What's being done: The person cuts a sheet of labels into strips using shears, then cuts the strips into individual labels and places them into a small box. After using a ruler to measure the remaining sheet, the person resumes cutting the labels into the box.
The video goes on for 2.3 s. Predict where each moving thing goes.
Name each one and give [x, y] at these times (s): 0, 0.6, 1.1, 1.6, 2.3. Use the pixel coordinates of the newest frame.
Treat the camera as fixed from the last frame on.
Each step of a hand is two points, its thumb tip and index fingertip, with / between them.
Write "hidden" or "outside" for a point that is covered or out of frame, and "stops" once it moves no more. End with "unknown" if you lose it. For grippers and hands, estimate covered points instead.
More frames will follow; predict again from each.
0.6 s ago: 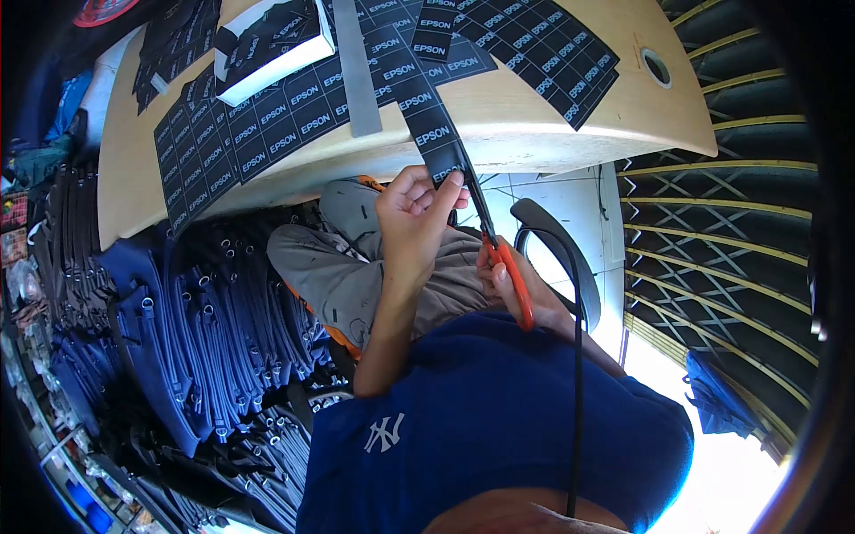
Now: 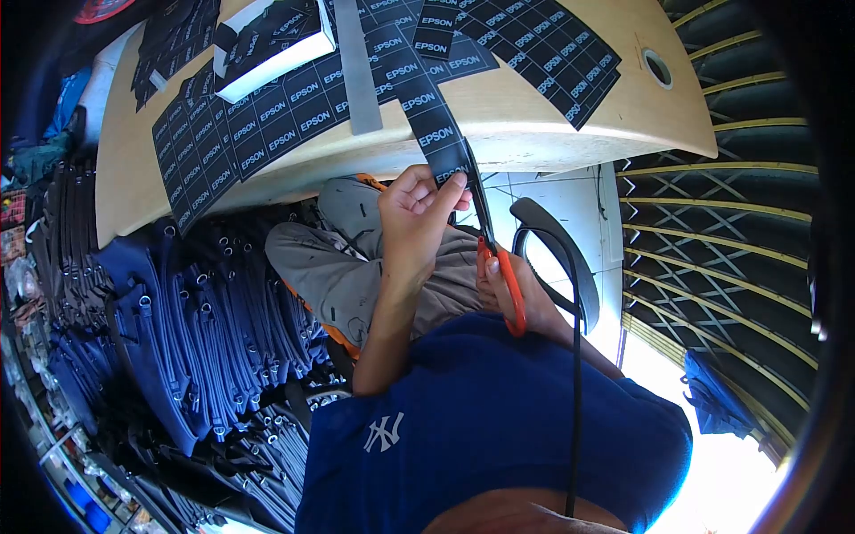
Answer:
left hand: [460, 178]/[457, 175] [457, 174]/[458, 175] [450, 165]/[453, 188] [462, 178]/[462, 200] [459, 171]/[460, 189]

